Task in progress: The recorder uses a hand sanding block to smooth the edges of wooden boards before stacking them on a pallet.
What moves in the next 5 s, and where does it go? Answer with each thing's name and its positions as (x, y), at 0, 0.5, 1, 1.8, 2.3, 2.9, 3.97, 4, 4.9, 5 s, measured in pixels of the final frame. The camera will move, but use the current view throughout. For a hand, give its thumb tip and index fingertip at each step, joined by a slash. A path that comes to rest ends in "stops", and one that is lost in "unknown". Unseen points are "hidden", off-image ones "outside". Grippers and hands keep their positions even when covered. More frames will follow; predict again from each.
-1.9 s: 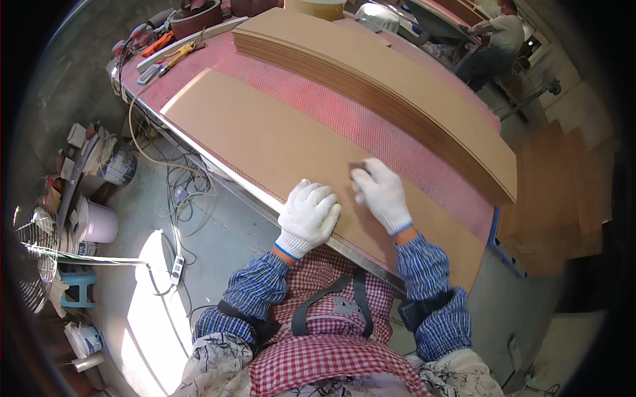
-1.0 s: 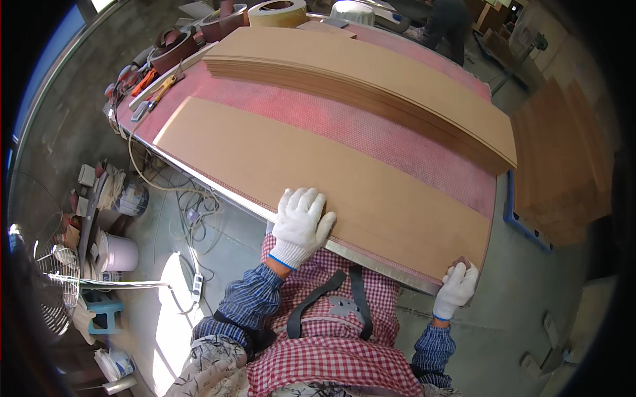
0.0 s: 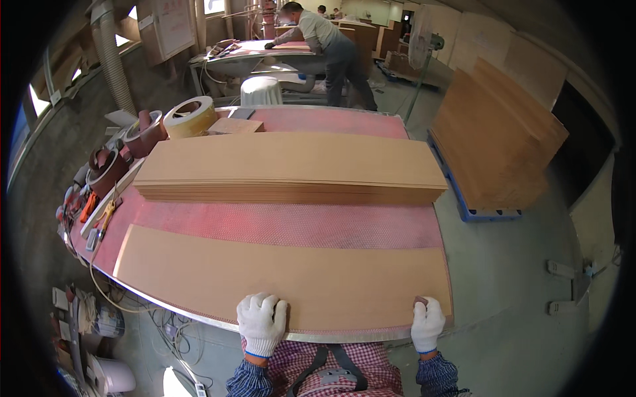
small reddish-brown sanding block: (420, 301) (419, 302) (420, 302) (420, 301) (423, 298) (422, 301) (419, 298) (419, 297) (445, 288) (443, 290)
left hand: (283, 304)/(277, 302) (279, 304)/(275, 302) (281, 305)/(276, 303) (283, 304)/(277, 303) (284, 304)/(279, 302) (283, 306)/(278, 303) (278, 300)/(275, 299) (275, 300)/(272, 298) (237, 317)/(230, 304) (237, 318)/(230, 304)
right hand: (420, 304)/(421, 301) (416, 306)/(419, 303) (420, 306)/(421, 303) (419, 304)/(421, 302) (421, 303)/(422, 302) (420, 304)/(422, 302) (419, 301)/(420, 298) (422, 299)/(422, 296) (449, 292)/(452, 289) (449, 294)/(450, 290)

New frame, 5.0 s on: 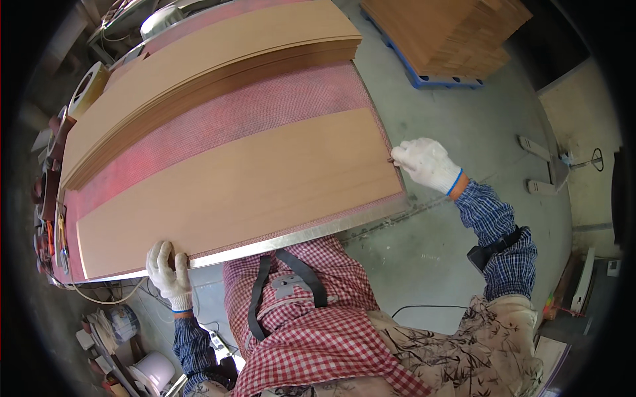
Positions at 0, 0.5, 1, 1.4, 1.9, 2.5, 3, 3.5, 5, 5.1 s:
small reddish-brown sanding block: (392, 160) (343, 175) (393, 158) (395, 158) (370, 165) (236, 202) (157, 222) (114, 236) (174, 220) (188, 218)
left hand: (178, 257)/(166, 245) (183, 258)/(170, 247) (181, 256)/(168, 246) (180, 255)/(167, 245) (182, 256)/(168, 246) (191, 251)/(174, 242) (192, 246)/(176, 239) (208, 247)/(191, 238) (202, 255)/(187, 247) (200, 255)/(186, 247)
right hand: (400, 164)/(401, 159) (355, 177)/(352, 173) (405, 159)/(400, 156) (404, 162)/(406, 157) (378, 170)/(377, 166) (243, 203)/(245, 197) (159, 223)/(162, 215) (115, 237)/(118, 227) (176, 223)/(180, 212) (190, 221)/(195, 209)

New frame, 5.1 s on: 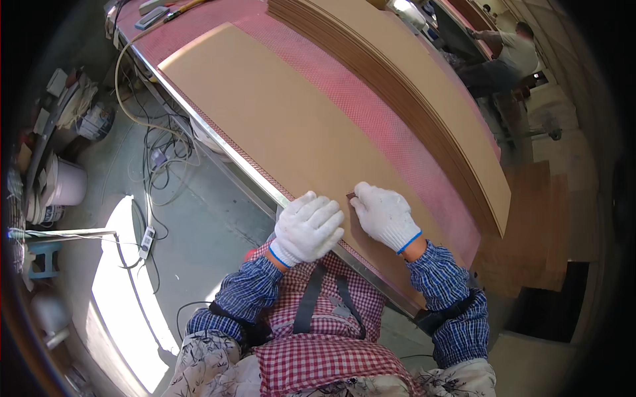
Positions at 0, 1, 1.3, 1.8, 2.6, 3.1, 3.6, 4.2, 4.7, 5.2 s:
small reddish-brown sanding block: (352, 197) (432, 283) (428, 281) (422, 273) (325, 162) (363, 226) (375, 248) (374, 251) (377, 254) (380, 251)
left hand: (340, 232)/(343, 217) (315, 201)/(314, 188) (313, 201)/(313, 188) (320, 206)/(322, 196) (333, 208)/(331, 196) (327, 212)/(326, 205) (322, 211)/(323, 202) (322, 214)/(318, 202) (324, 214)/(321, 201) (324, 213)/(326, 204)
right hand: (356, 202)/(364, 200) (432, 287)/(433, 286) (428, 287)/(430, 286) (423, 276)/(426, 276) (327, 169)/(330, 168) (364, 230)/(361, 226) (374, 250)/(373, 245) (372, 254)/(371, 249) (376, 255)/(374, 253) (380, 254)/(377, 249)

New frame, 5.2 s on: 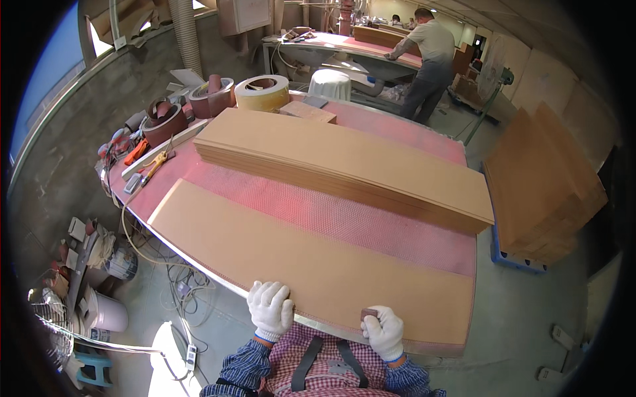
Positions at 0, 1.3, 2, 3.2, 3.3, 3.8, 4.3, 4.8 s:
small reddish-brown sanding block: (369, 315) (467, 331) (450, 328) (262, 264) (256, 261) (187, 223) (155, 203) (193, 228)
left hand: (290, 300)/(287, 292) (245, 291)/(240, 277) (238, 288)/(235, 272) (271, 303)/(252, 278) (272, 304)/(254, 279) (280, 307)/(270, 287) (290, 313)/(283, 291) (278, 308)/(273, 291)
right hand: (369, 317)/(366, 314) (470, 334)/(471, 331) (455, 332)/(456, 330) (266, 268)/(274, 264) (260, 265)/(268, 261) (185, 223)/(194, 218) (156, 204)/(162, 199) (192, 229)/(201, 224)

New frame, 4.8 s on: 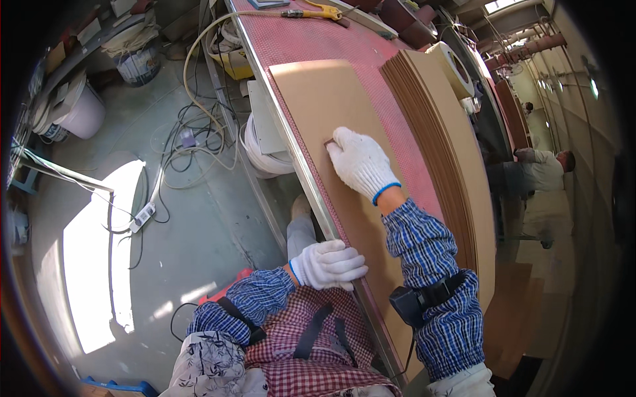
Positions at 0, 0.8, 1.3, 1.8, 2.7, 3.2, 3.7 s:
long thin tan wooden board: (366, 211) (366, 211) (366, 211) (366, 211) (357, 237) (353, 293) (349, 283)
small reddish-brown sanding block: (329, 142) (399, 325) (396, 353) (403, 363) hidden hidden hidden
left hand: (353, 286)/(362, 271) (340, 259)/(350, 237) (320, 244)/(333, 226) (321, 248)/(333, 229) (274, 76)/(261, 71) (243, 111)/(224, 120) (239, 125)/(239, 131)
right hand: (332, 145)/(339, 144) (400, 331)/(403, 330) (396, 357)/(398, 355) (401, 367)/(401, 367) (401, 370)/(397, 373) (403, 377)/(399, 380) (407, 378)/(404, 377)

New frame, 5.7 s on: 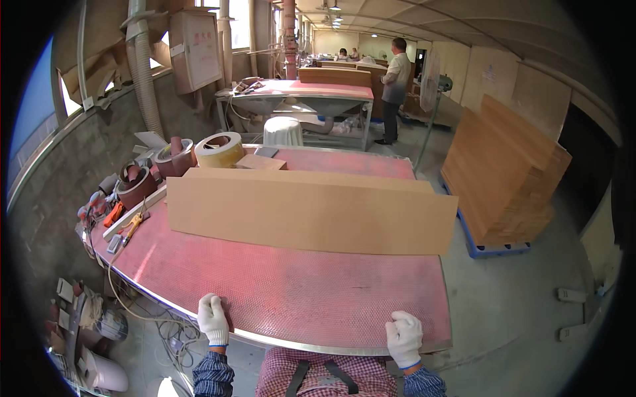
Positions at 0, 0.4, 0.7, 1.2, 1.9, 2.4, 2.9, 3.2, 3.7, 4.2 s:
left hand: (215, 299)/(217, 297) (225, 297)/(221, 295) (224, 296)/(220, 292) (210, 297)/(208, 291) (155, 271)/(151, 270) (160, 262)/(160, 262) (156, 259)/(152, 253) (158, 259)/(154, 258) (189, 272)/(188, 273) (188, 274)/(186, 275)
right hand: (388, 325)/(392, 324) (387, 322)/(388, 321) (374, 326)/(379, 329) (375, 329)/(387, 311) (388, 329)/(396, 316) (394, 333)/(401, 320) (394, 332)/(415, 330) (391, 329)/(410, 334) stops

